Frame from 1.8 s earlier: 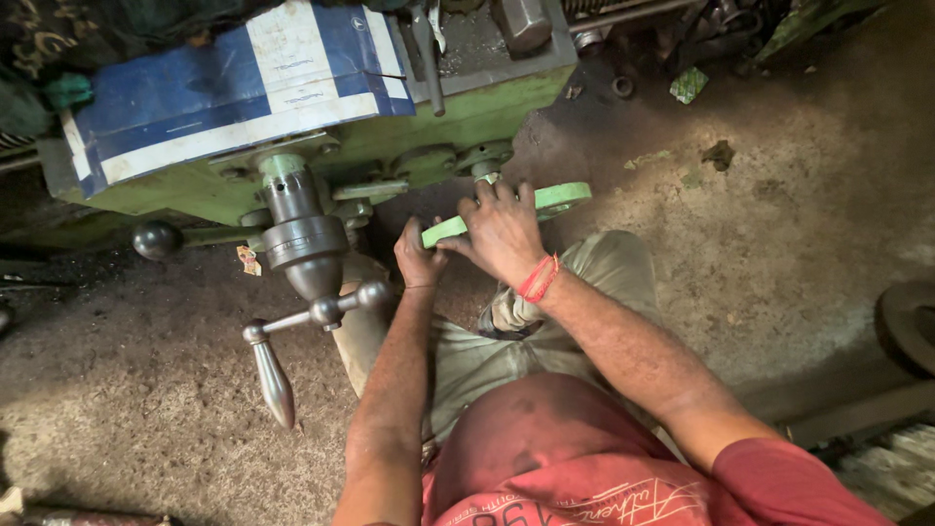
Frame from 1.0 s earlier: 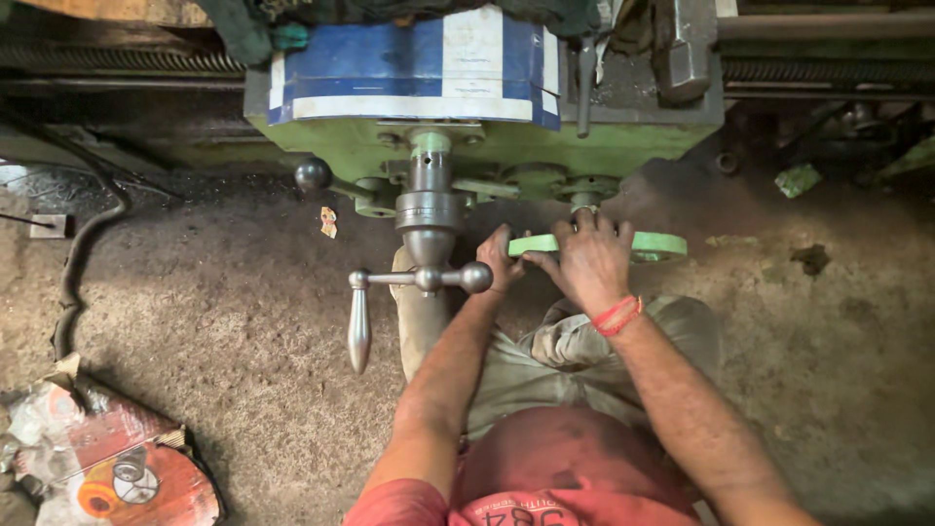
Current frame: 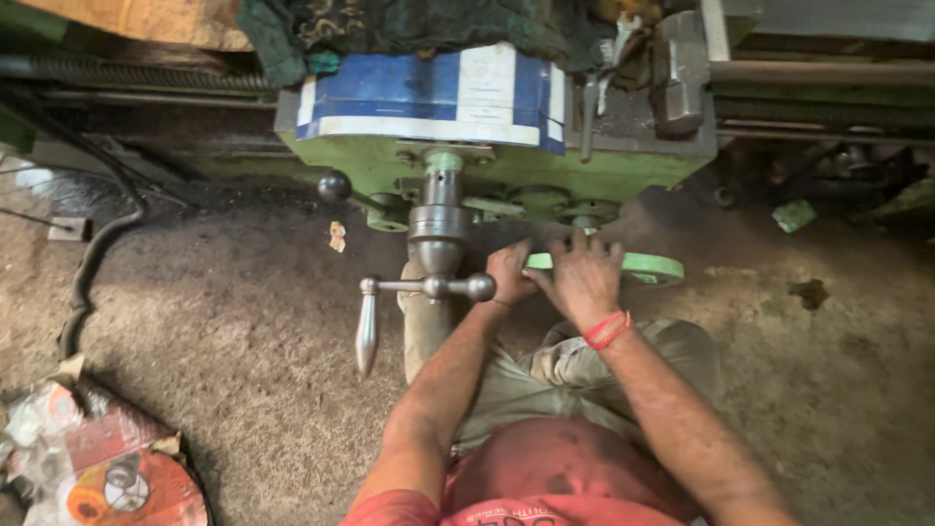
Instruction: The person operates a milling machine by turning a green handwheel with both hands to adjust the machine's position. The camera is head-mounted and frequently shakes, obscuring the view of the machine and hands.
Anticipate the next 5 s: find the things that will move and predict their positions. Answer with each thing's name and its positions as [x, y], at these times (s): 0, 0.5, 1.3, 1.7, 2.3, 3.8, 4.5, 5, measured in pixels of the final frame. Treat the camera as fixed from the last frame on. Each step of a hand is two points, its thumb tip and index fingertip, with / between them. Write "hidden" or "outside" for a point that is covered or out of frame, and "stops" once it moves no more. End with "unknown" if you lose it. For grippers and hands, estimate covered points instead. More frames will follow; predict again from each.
left hand: [541, 271]/[531, 243] [548, 258]/[530, 259] [543, 262]/[525, 258] [540, 262]/[524, 259] [540, 260]/[522, 261] [535, 253]/[517, 262] stops
right hand: [527, 273]/[557, 252] [581, 277]/[617, 245] [573, 280]/[607, 249] [575, 306]/[602, 247] [576, 316]/[595, 250] [567, 310]/[593, 244] stops

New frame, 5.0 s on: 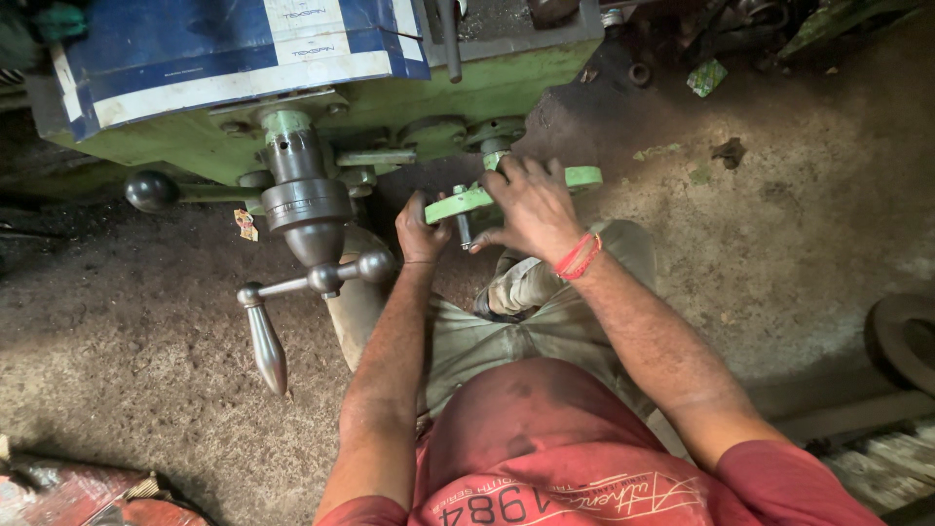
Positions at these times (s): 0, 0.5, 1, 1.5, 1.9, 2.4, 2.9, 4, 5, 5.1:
left hand: [444, 196]/[430, 208] [444, 196]/[430, 208] [444, 197]/[431, 210] [443, 198]/[430, 210] [444, 197]/[431, 211] [444, 198]/[429, 211] [444, 200]/[430, 209] [444, 218]/[434, 204] [462, 210]/[420, 179] [458, 212]/[429, 184]
right hand: [478, 254]/[491, 182] [475, 254]/[486, 182] [473, 254]/[484, 185] [471, 256]/[484, 188] [469, 256]/[480, 186] [467, 258]/[479, 188] [464, 255]/[476, 187] [462, 254]/[476, 191] [475, 234]/[453, 166] [471, 246]/[453, 176]

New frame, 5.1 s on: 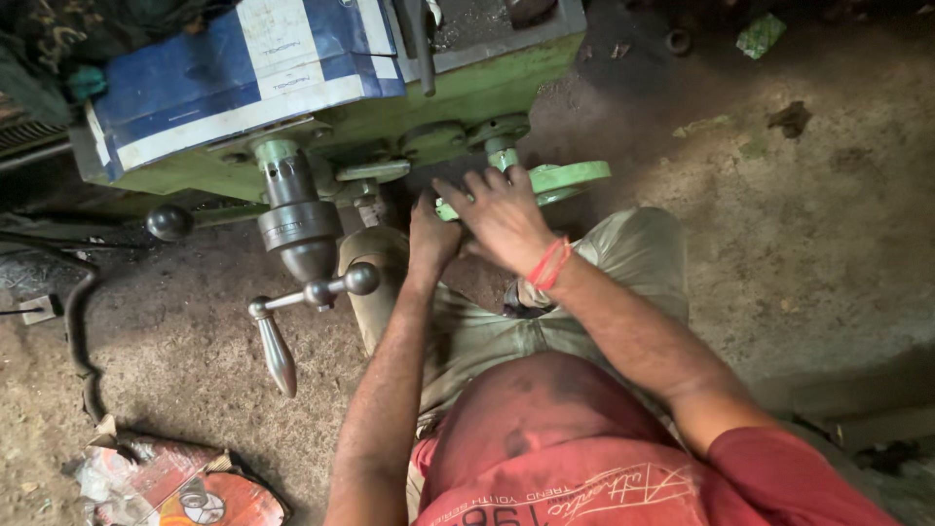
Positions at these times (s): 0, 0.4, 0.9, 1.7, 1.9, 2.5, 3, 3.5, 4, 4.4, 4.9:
left hand: [463, 212]/[435, 186] [447, 214]/[442, 190] [452, 214]/[442, 191] [455, 219]/[437, 205] [453, 220]/[442, 205] [450, 213]/[431, 195] [459, 221]/[445, 211] [463, 224]/[448, 213] [461, 228]/[446, 213] [465, 226]/[450, 209] [470, 231]/[455, 216]
right hand: [470, 247]/[443, 181] [508, 208]/[505, 169] [502, 210]/[503, 176] [498, 210]/[498, 180] [497, 208]/[496, 178] [499, 211]/[496, 180] [495, 213]/[492, 180] [492, 213]/[491, 186] [464, 233]/[485, 183] [461, 228]/[482, 184] [465, 237]/[489, 201]

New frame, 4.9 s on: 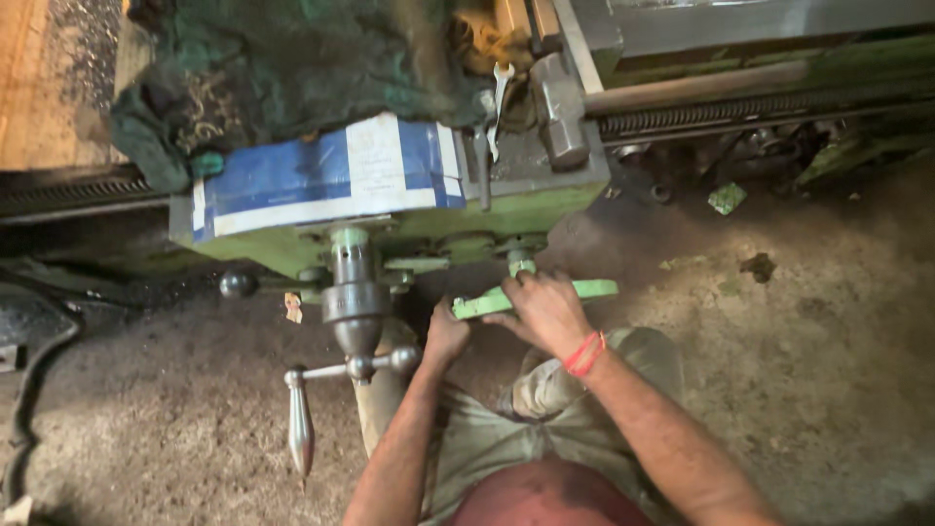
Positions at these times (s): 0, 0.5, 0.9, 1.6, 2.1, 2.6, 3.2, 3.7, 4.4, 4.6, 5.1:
right hand: [486, 321]/[512, 292] [489, 317]/[512, 291] [492, 314]/[522, 290] [481, 319]/[511, 302] [478, 320]/[512, 305] [477, 322]/[513, 307] [475, 322]/[511, 308] [471, 321]/[502, 305] [466, 322]/[507, 307] stops

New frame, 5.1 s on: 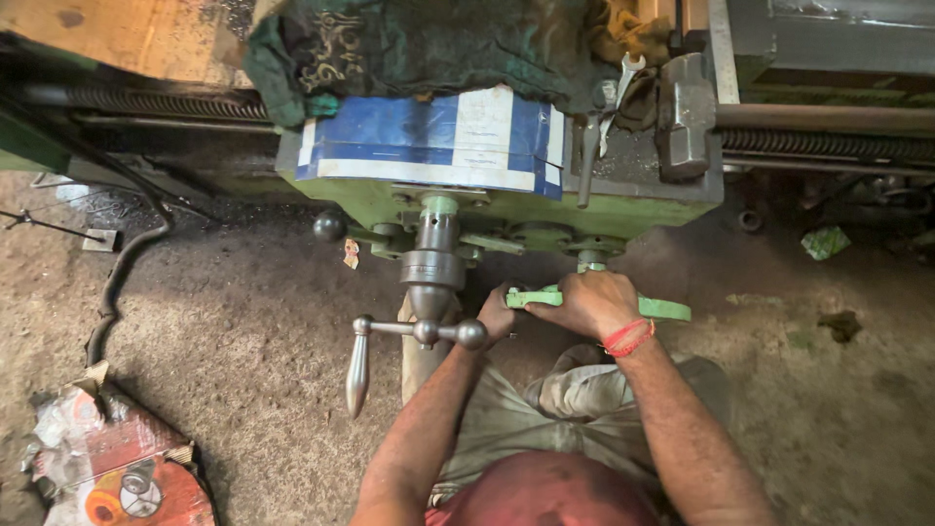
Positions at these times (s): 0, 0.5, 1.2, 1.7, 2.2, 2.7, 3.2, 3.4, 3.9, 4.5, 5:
left hand: [527, 308]/[529, 289] [530, 312]/[528, 293] [528, 290]/[508, 286] [527, 289]/[512, 294] stops
right hand: [529, 310]/[568, 302] [527, 311]/[568, 302] [520, 317]/[549, 292] [580, 321]/[607, 300] [570, 325]/[598, 302] [567, 323]/[594, 301] [565, 324]/[591, 301] [564, 324]/[590, 301] [562, 326]/[587, 301] [559, 325]/[586, 305] [555, 324]/[580, 304]

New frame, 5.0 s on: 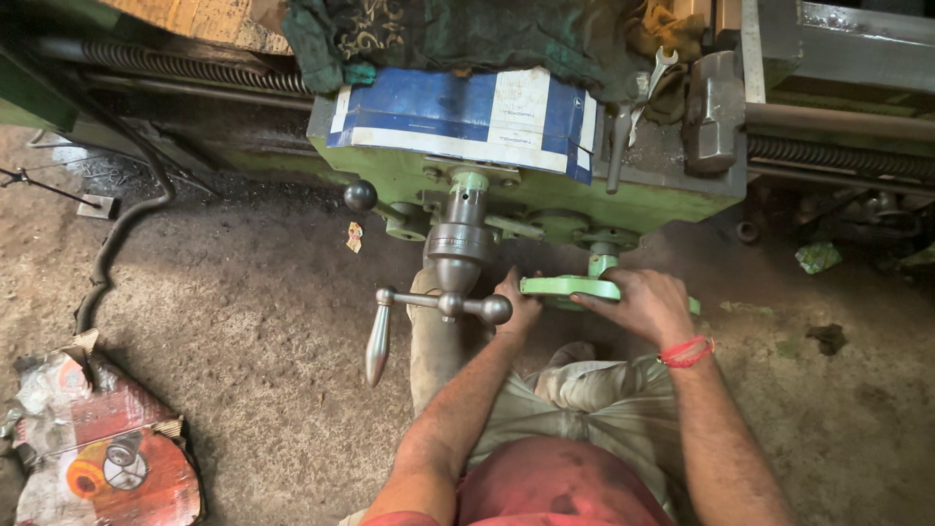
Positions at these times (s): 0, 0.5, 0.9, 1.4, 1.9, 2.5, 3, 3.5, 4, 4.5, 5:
right hand: [578, 302]/[600, 285] [574, 303]/[600, 282] [573, 303]/[603, 285] [572, 303]/[600, 284] [567, 301]/[596, 283] [565, 302]/[595, 285] [562, 305]/[591, 286] [560, 301]/[589, 284] stops

